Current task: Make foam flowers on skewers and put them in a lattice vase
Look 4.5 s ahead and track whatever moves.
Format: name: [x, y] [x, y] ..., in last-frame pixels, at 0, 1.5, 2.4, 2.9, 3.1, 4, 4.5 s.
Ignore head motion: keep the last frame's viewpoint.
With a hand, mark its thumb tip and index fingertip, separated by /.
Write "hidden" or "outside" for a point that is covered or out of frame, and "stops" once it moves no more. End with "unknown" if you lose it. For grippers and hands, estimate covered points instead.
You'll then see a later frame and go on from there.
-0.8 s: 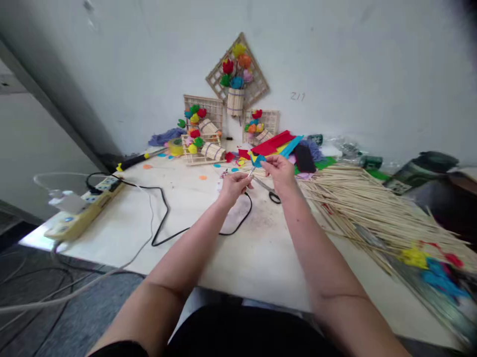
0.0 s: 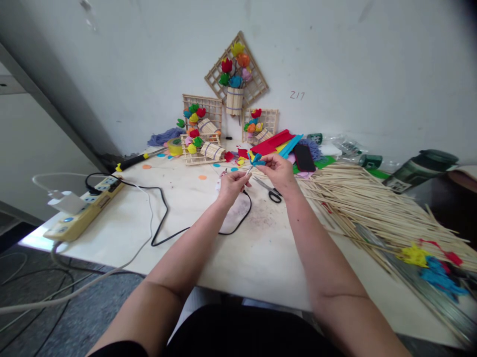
right hand: [256, 166]/[260, 162] [268, 161]/[264, 158] [264, 158]/[268, 161] [264, 159]/[270, 162] [264, 159]/[270, 159] [267, 160]/[266, 165] [267, 162]/[266, 167]

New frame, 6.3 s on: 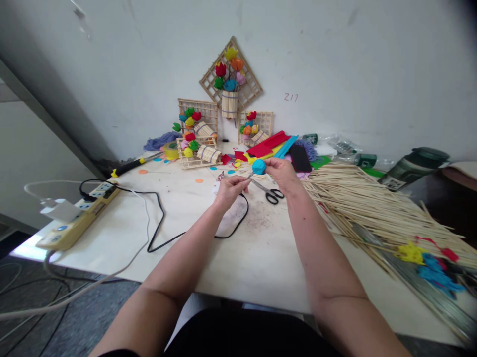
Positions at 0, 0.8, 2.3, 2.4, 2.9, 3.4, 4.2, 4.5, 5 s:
left hand: [251, 180]/[250, 184] [253, 184]/[252, 187] [256, 187]/[261, 189] [257, 188]/[261, 190] [252, 181]/[253, 181] [249, 179]/[249, 178] stops
right hand: [258, 166]/[256, 164] [261, 169]/[259, 170] [261, 171]/[259, 171] [260, 171]/[257, 169] [271, 155]/[271, 160] [264, 162]/[264, 164] [259, 164]/[259, 166] stops

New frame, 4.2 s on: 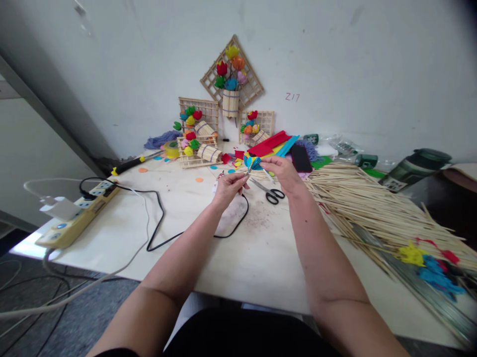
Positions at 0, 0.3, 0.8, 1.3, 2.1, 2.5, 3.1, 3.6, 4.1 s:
blue foam flower on a skewer: [252, 165] [252, 164] [255, 166] [255, 164] [246, 159] [244, 158] [251, 165] [252, 170] [254, 170]
right hand: [260, 164]/[259, 166] [261, 165]/[260, 166] [263, 165]/[262, 166] [262, 163]/[262, 164] [265, 155]/[269, 162] [262, 156]/[266, 162] [257, 166]/[259, 171] [255, 170]/[258, 174] [254, 172]/[256, 174]

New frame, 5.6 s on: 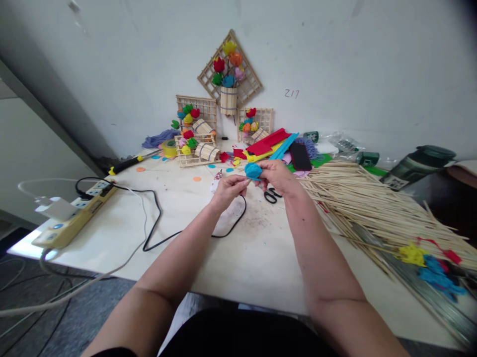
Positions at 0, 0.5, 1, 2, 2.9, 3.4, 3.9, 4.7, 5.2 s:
blue foam flower on a skewer: [253, 173] [257, 176] [258, 180] [261, 182] [252, 171] [249, 171] [252, 170] [255, 174] [245, 166]
left hand: [249, 182]/[251, 181] [254, 187]/[253, 185] [254, 188]/[250, 189] [256, 189]/[253, 191] [249, 181]/[245, 179] [248, 180]/[243, 177] [249, 180]/[247, 183] [251, 183]/[248, 185] [245, 177]/[241, 178]
right hand: [254, 175]/[248, 176] [261, 172]/[254, 169] [262, 175]/[256, 172] [261, 178]/[253, 177] [266, 160]/[265, 167] [250, 171]/[250, 175] [252, 169]/[251, 172] [255, 171]/[254, 175] [257, 161]/[255, 165]

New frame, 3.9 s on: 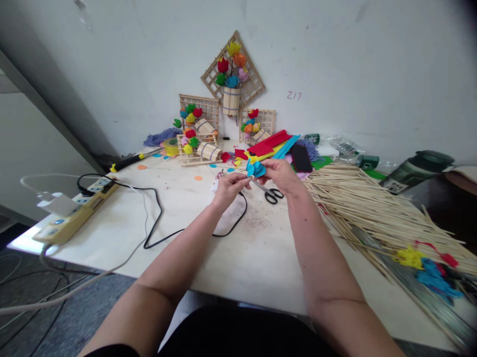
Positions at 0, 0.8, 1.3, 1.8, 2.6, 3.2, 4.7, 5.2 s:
blue foam flower on a skewer: [255, 171] [257, 174] [247, 166] [249, 168] [254, 174] [259, 176] [263, 182] [263, 186]
left hand: [251, 180]/[249, 183] [253, 183]/[250, 185] [247, 177]/[243, 178] [248, 178]/[244, 177] [253, 184]/[258, 190] [256, 185]/[258, 190] [258, 189]/[253, 199] [258, 194]/[257, 203]
right hand: [255, 170]/[253, 172] [258, 171]/[257, 175] [260, 162]/[258, 165] [256, 163]/[259, 162] [258, 168]/[260, 166] [262, 171]/[260, 170] [266, 172]/[261, 170] [267, 179]/[259, 174]

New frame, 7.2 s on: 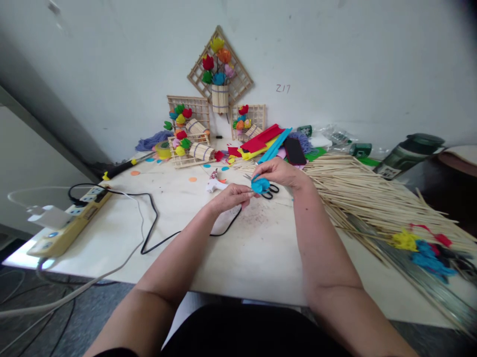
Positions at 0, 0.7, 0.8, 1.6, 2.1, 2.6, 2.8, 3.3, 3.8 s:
blue foam flower on a skewer: [260, 185] [244, 171] [244, 170] [240, 167] stops
left hand: [255, 195]/[259, 199] [244, 179]/[241, 189] [244, 178]/[241, 188] [241, 176]/[239, 174] stops
right hand: [257, 180]/[252, 179] [256, 158]/[254, 161] [254, 159]/[253, 163] [250, 163]/[248, 165] [249, 163]/[248, 166] stops

